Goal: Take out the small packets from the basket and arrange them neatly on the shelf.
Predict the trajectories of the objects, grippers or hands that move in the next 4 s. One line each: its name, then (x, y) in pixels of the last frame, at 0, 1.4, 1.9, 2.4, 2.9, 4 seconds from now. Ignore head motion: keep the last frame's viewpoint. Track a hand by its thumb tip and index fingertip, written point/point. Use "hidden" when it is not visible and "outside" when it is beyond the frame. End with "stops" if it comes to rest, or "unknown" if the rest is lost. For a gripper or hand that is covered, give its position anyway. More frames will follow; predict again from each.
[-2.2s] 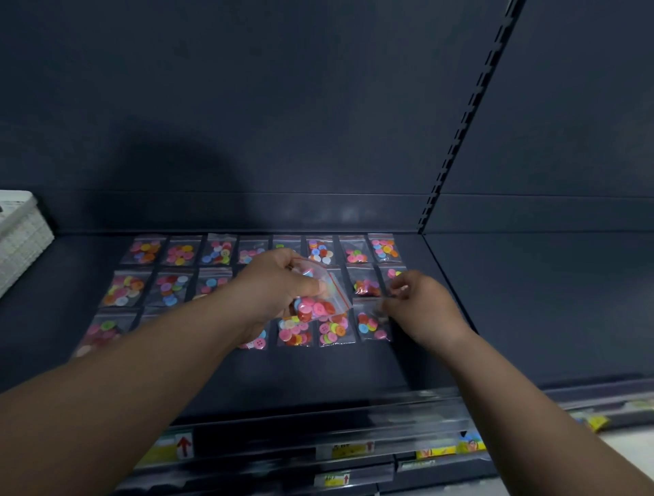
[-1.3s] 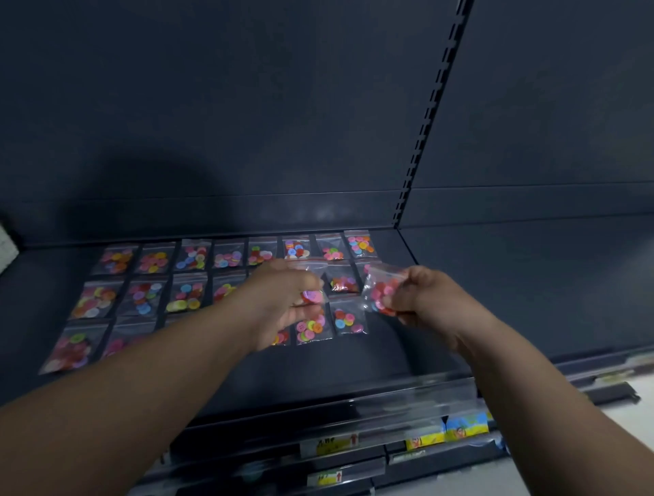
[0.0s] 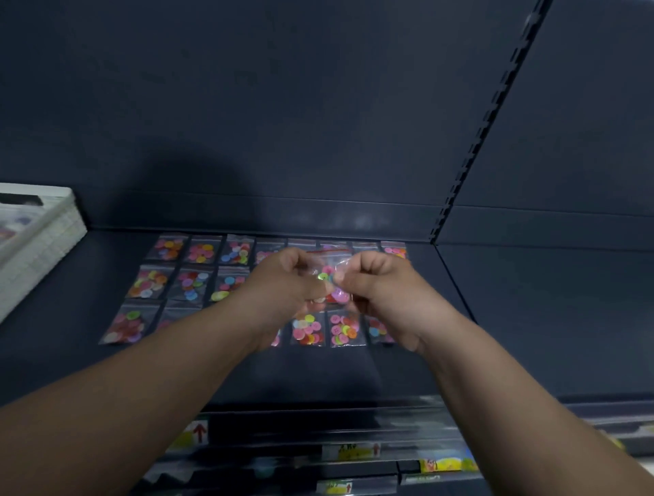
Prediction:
clear packet of green, white and purple buttons: (332, 281) (111, 377) stops
clear packet of orange, red and blue buttons: hidden hidden hidden hidden outside (47, 211)
left hand: (333, 288)/(329, 270) (38, 378)/(54, 361) (30, 360)/(53, 331) outside outside/(24, 255) (32, 268)/(44, 258)
right hand: (331, 276)/(340, 280) (95, 367)/(102, 337) (72, 351)/(72, 338) outside (13, 217)/(10, 206) (51, 196)/(55, 193)

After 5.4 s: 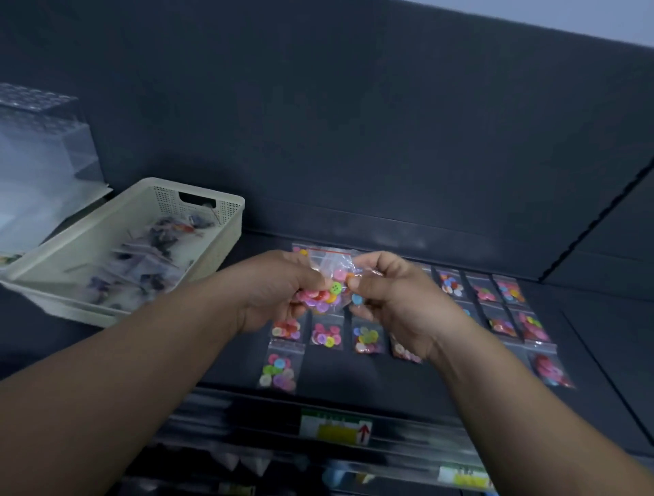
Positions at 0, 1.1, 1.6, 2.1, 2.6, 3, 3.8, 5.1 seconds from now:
clear packet of orange, red and blue buttons: (347, 284) (327, 376) (321, 377) stops
clear packet of purple and yellow buttons: hidden hidden hidden hidden (341, 350) (365, 342) (374, 375) (371, 389)
clear packet of white, green and pink buttons: (321, 289) (264, 323) (268, 321) (289, 319) (322, 318) (335, 323) (326, 320) (420, 365)
left hand: (330, 289)/(329, 284) (269, 319)/(271, 319) (274, 321)/(274, 319) (299, 321)/(296, 317) (332, 323)/(331, 316) (347, 338)/(349, 328) (335, 325)/(331, 310) (388, 358)/(387, 344)
right hand: (343, 283)/(350, 266) (330, 365)/(339, 368) (330, 364)/(346, 351) (319, 358)/(319, 364) (344, 338)/(357, 336) (370, 317)/(375, 312) (379, 367)/(379, 367) (421, 356)/(427, 364)

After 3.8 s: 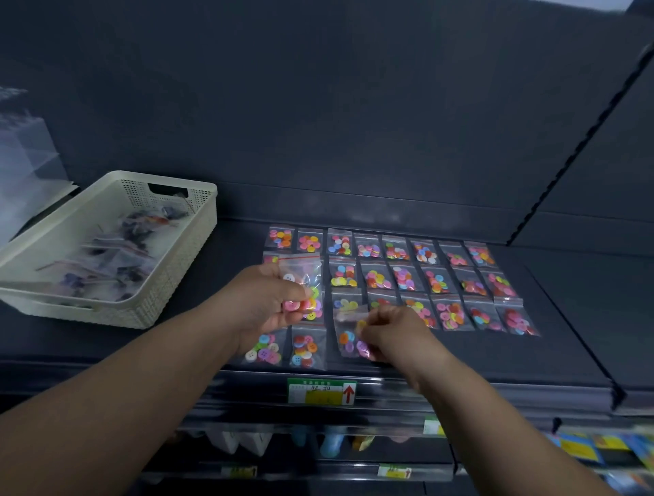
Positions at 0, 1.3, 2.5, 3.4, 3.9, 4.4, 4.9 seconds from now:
clear packet of purple and yellow buttons: (354, 339) (351, 352) stops
clear packet of white, green and pink buttons: (302, 289) (392, 322) (395, 354) stops
clear packet of orange, pink and purple buttons: hidden hidden hidden (113, 210) (111, 220) (105, 194) (74, 169)
left hand: (312, 294)/(308, 281) (364, 320)/(362, 308) (285, 268)/(284, 255) (84, 223)/(89, 204) (94, 223)/(101, 204) (107, 196)/(111, 188) (83, 176)/(65, 174)
right hand: (359, 332)/(358, 331) (396, 317)/(401, 322) (306, 275)/(301, 267) (131, 262)/(117, 254) (139, 229)/(148, 225) (108, 194)/(107, 186) (134, 229)/(142, 228)

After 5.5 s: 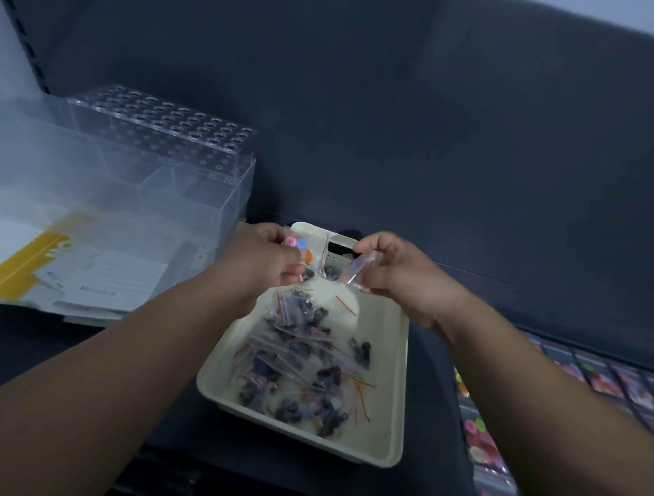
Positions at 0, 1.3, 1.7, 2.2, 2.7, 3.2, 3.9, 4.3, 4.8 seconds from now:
clear packet of mostly blue buttons: (360, 269) outside outside outside outside stops
clear packet of orange, pink and purple buttons: (304, 248) outside outside outside outside outside outside outside outside
left hand: (305, 250)/(304, 241) outside outside outside outside outside outside outside outside
right hand: (357, 281)/(355, 253) outside outside outside outside outside outside outside outside

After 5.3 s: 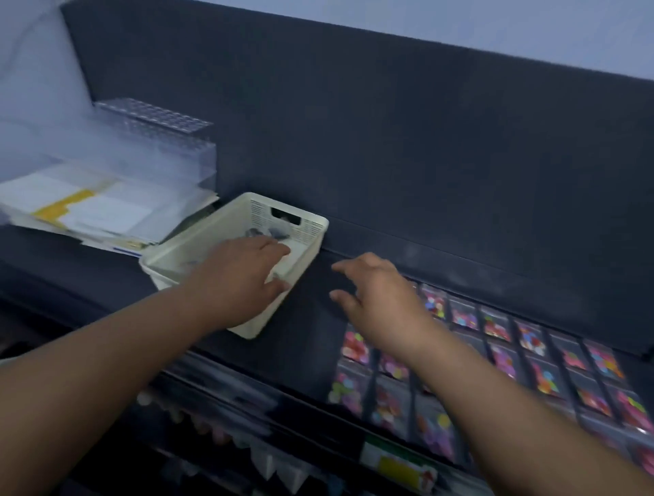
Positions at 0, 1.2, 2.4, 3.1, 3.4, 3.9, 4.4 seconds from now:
clear packet of yellow, pink and white buttons: hidden hidden hidden hidden (256, 281) (250, 281) (249, 243)
clear packet of orange, green and blue buttons: hidden hidden hidden hidden (251, 263) (232, 248) (223, 232)
left hand: (292, 279)/(292, 243) (199, 242)/(212, 215) (249, 288)/(262, 284) (266, 291)/(271, 270) (241, 267)/(248, 269) (220, 249)/(230, 240) (218, 224)/(219, 219)
right hand: (330, 287)/(330, 257) (226, 273)/(217, 263) (278, 246)/(273, 238) (276, 245)/(273, 241) (274, 243)/(270, 239) (245, 298)/(255, 281) (247, 240)/(247, 242)

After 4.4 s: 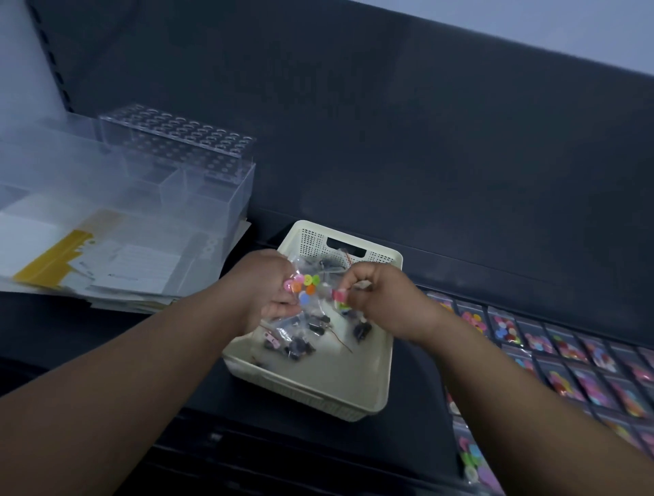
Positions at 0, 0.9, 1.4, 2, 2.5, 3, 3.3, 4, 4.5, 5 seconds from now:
clear packet of yellow, pink and white buttons: (341, 299) (504, 334) outside outside outside outside outside outside outside hidden
clear packet of orange, green and blue buttons: (304, 285) (541, 335) outside outside outside outside outside outside outside hidden
left hand: (293, 275)/(298, 271) (489, 331)/(494, 314) outside outside outside outside outside outside outside (533, 406)/(492, 344)
right hand: (337, 295)/(340, 299) (488, 350)/(480, 327) outside outside outside outside outside outside outside (543, 384)/(533, 321)

